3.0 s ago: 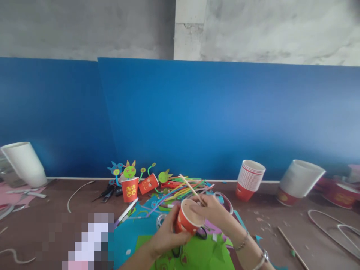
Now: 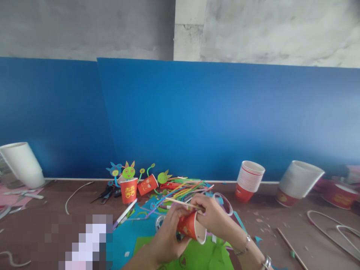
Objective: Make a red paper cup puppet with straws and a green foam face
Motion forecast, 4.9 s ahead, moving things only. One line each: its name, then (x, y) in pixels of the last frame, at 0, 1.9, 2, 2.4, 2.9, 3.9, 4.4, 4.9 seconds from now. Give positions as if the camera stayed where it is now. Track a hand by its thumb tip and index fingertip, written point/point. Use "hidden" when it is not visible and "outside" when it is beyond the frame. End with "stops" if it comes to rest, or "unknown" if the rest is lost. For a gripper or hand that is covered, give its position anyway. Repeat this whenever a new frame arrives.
red paper cup: (191, 226) (173, 201) (170, 201) (164, 197) (159, 195) (157, 194) stops
wooden stick: (184, 203) (194, 191) (195, 202) (193, 205) (209, 228) stops
black-handled scissors: (181, 235) (181, 235) (181, 235) (181, 235) (179, 237) (169, 223) (178, 226) (169, 226)
left hand: (188, 236)/(192, 213) (177, 208)/(170, 193) (172, 202)/(169, 193) (166, 196)/(170, 198) (156, 190)/(165, 196) unknown
right hand: (203, 215)/(196, 215) (201, 200)/(196, 205) (202, 206)/(196, 208) (201, 208)/(194, 208) (196, 235)/(183, 215) (180, 225)/(166, 205) (171, 218)/(166, 231) (180, 227)/(169, 205)

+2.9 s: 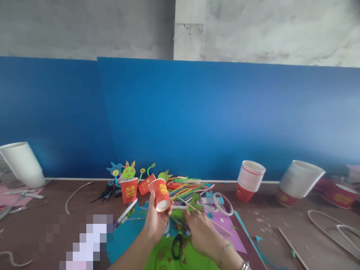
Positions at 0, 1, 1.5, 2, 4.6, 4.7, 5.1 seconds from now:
red paper cup: (160, 195) (158, 194) (157, 194) (157, 193) (158, 193) (152, 191) (158, 192)
wooden stick: (207, 218) (207, 218) (207, 218) (207, 218) (207, 218) (207, 218) (201, 201)
black-handled scissors: (181, 237) (171, 223) (180, 226) (171, 226) (173, 232) (180, 245) (189, 246)
right hand: (197, 234)/(184, 215) (181, 225)/(167, 205) (172, 217)/(167, 231) (181, 227)/(170, 205) (188, 227)/(171, 206) (190, 236)/(173, 223) (203, 224)/(193, 213)

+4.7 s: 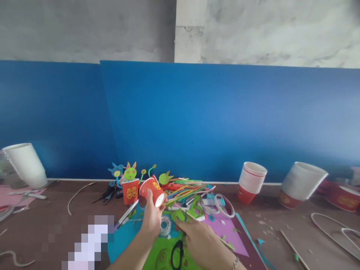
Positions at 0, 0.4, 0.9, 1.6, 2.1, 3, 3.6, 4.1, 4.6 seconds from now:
red paper cup: (152, 192) (159, 193) (173, 204) (177, 209) (176, 210) (184, 216) (179, 207) (167, 192) (147, 186)
wooden stick: (223, 241) (202, 202) (215, 220) (211, 243) (212, 244) (208, 249) (206, 210) (186, 210) (203, 197)
black-handled scissors: (181, 246) (191, 247) stops
left hand: (152, 190)/(161, 191) (156, 189)/(163, 193) (173, 208)/(166, 191) (176, 212)/(169, 195) (177, 213)/(169, 195) (181, 217)/(179, 204) (180, 213)/(172, 197) (169, 195)/(170, 185) (146, 184)/(152, 182)
right hand: (191, 237)/(174, 224) (204, 225)/(194, 214) (202, 206)/(197, 206) (190, 224)/(182, 220) (191, 223)/(182, 220) (191, 228)/(184, 227) (196, 205)/(186, 212) (187, 208)/(185, 203) (214, 208)/(222, 223)

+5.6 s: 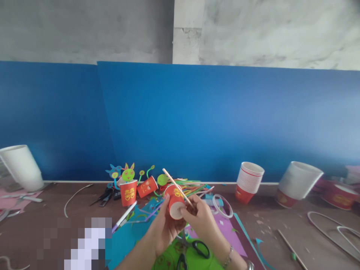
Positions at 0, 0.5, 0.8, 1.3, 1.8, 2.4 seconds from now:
wooden stick: (179, 190) (176, 191) (172, 194) (196, 172) (207, 166) (205, 235)
right hand: (182, 209)/(185, 209) (183, 211)/(187, 209) (184, 214)/(186, 208) (196, 192)/(194, 199) (207, 190)/(200, 195) (188, 203)/(182, 201)

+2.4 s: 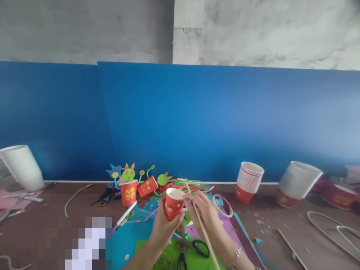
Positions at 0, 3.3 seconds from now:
left hand: (183, 211)/(174, 198) (186, 222)/(180, 201)
right hand: (188, 202)/(182, 201) (187, 213)/(188, 213)

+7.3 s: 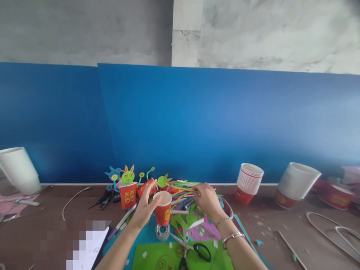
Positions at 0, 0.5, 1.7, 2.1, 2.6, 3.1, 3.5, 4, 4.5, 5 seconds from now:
yellow straw: (183, 188) (185, 182) (184, 190) (199, 178) (190, 182) hidden hidden hidden hidden hidden
green straw: hidden (184, 186) (181, 192) (188, 189) (183, 204) (187, 184) stops
orange straw: hidden (182, 189) (182, 194) (190, 201) (183, 208) (175, 195) (176, 200) (187, 216) (180, 194) (181, 196)
left hand: (160, 194)/(156, 181) (173, 189)/(175, 186) (167, 185)/(168, 191) (173, 190)/(171, 201) (182, 192)/(183, 199) (177, 187)/(176, 194) (171, 182)/(174, 185) (179, 186)/(182, 192) (181, 188)/(182, 197) (181, 189)/(183, 196)
right hand: (196, 192)/(192, 193) (198, 192)/(194, 194) (188, 199)/(187, 199) (187, 194)/(192, 198) (180, 201)/(187, 206) (184, 193)/(182, 194) (173, 202)/(175, 212) (175, 195)/(176, 210) stops

